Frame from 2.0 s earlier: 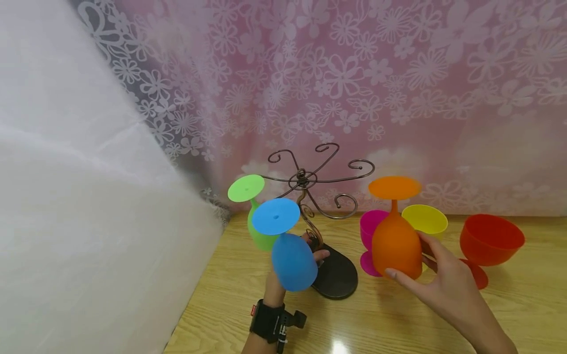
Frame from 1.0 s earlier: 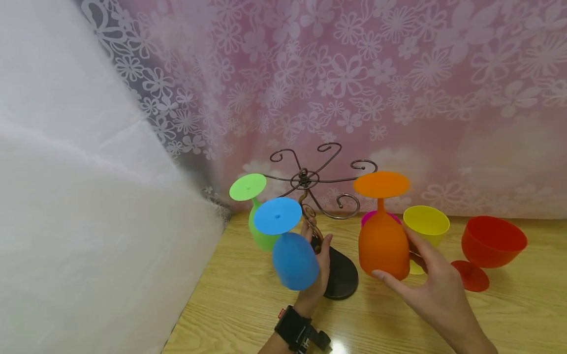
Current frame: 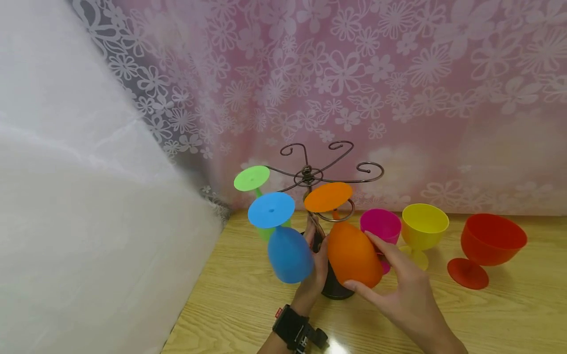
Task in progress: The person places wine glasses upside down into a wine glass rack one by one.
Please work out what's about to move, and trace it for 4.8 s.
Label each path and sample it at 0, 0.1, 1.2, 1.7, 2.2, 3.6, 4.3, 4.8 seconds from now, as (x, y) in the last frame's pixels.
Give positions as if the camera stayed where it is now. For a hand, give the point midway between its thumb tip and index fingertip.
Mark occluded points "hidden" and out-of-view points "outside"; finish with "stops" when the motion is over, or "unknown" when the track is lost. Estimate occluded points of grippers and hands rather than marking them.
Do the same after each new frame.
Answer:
orange plastic wine glass: (350, 246) (348, 247) (335, 254) (326, 256) (279, 227) stops
red plastic wine glass: (488, 246) (488, 246) (488, 246) (488, 246) (488, 246) (491, 254) (491, 258) (474, 259)
metal wine glass rack with black base: (314, 218) (314, 219) (319, 220) (327, 220) (335, 220) (322, 219) stops
left hand: (323, 223) (327, 222) (333, 235) unknown
right hand: (360, 257) (357, 258) (345, 261) (338, 265) (340, 265) (504, 243) (500, 241) (484, 245)

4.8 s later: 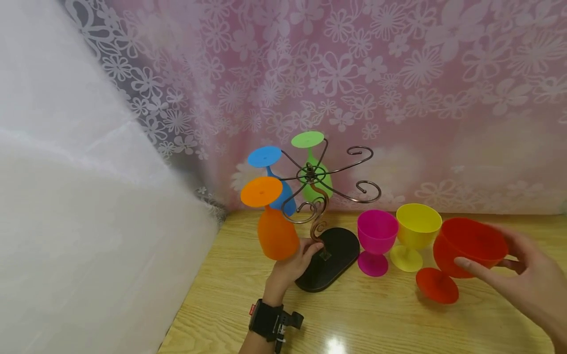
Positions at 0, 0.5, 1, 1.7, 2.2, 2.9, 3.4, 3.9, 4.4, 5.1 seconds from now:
red plastic wine glass: (465, 254) (415, 254) (391, 251) (371, 254) (372, 256) (372, 262) (376, 270) (377, 275) (377, 275) (365, 269)
left hand: (325, 247) (343, 269) (349, 268) (358, 253) (358, 245) (360, 253) (365, 258) (368, 261) (355, 257) (327, 251)
right hand: (474, 240) (427, 245) (402, 253) (383, 261) (385, 263) (382, 260) (381, 272) (381, 280) (380, 281) (369, 278)

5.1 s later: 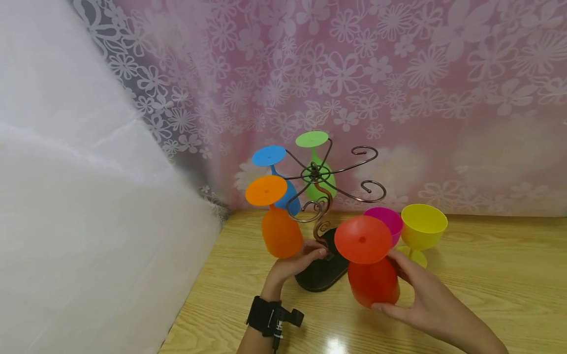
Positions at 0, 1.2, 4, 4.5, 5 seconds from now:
red plastic wine glass: (370, 268) (351, 248) (333, 251) (286, 239) (286, 239)
left hand: (330, 251) (327, 227) unknown
right hand: (374, 277) (360, 256) (344, 259) (388, 239) (449, 225)

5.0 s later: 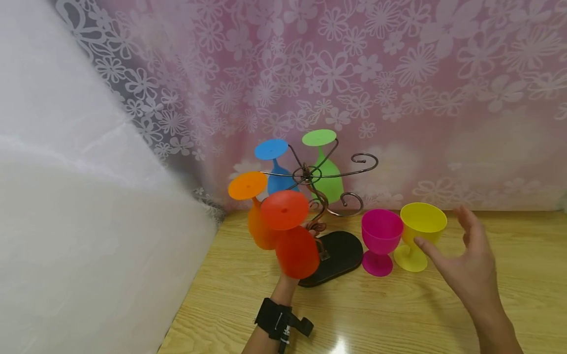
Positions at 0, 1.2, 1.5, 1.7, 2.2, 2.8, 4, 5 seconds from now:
yellow plastic wine glass: (421, 230) (420, 229) (433, 231) (440, 240) (418, 268) (383, 260) (362, 260) (370, 272)
left hand: (310, 226) (316, 223) (318, 227) (318, 236) (329, 257) (343, 271) (350, 247) (363, 256)
right hand: (442, 223) (429, 224) (442, 225) (447, 228) (425, 255) (391, 259) (374, 267) (377, 267)

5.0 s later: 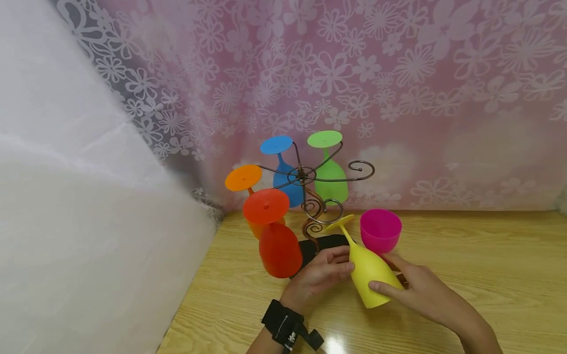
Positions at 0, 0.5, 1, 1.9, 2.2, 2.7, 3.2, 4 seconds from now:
yellow plastic wine glass: (369, 270) (371, 274) (372, 271) (383, 246) (375, 239) (362, 237) (351, 245) (350, 249)
left hand: (362, 255) (364, 260) (362, 257) (312, 241) (313, 227) (314, 224) (314, 229) (318, 228)
right hand: (375, 266) (374, 276) (375, 273) (390, 254) (383, 249) (370, 247) (360, 252) (359, 260)

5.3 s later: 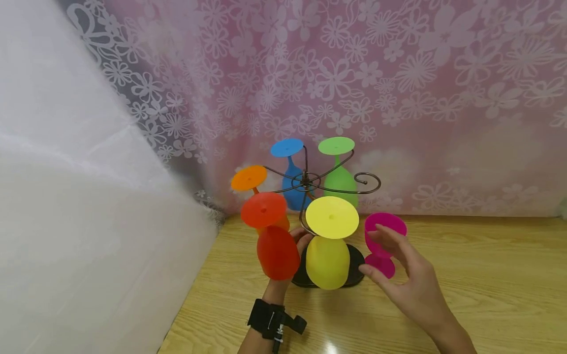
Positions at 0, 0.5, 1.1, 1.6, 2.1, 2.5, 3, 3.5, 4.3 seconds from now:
magenta plastic wine glass: (384, 240) (384, 240) (385, 235) (387, 244) (385, 254) (375, 265) (368, 273) (378, 275) (381, 278)
right hand: (371, 249) (399, 233) (389, 234) (393, 238) (392, 252) (383, 263) (377, 270) (394, 262) (393, 280)

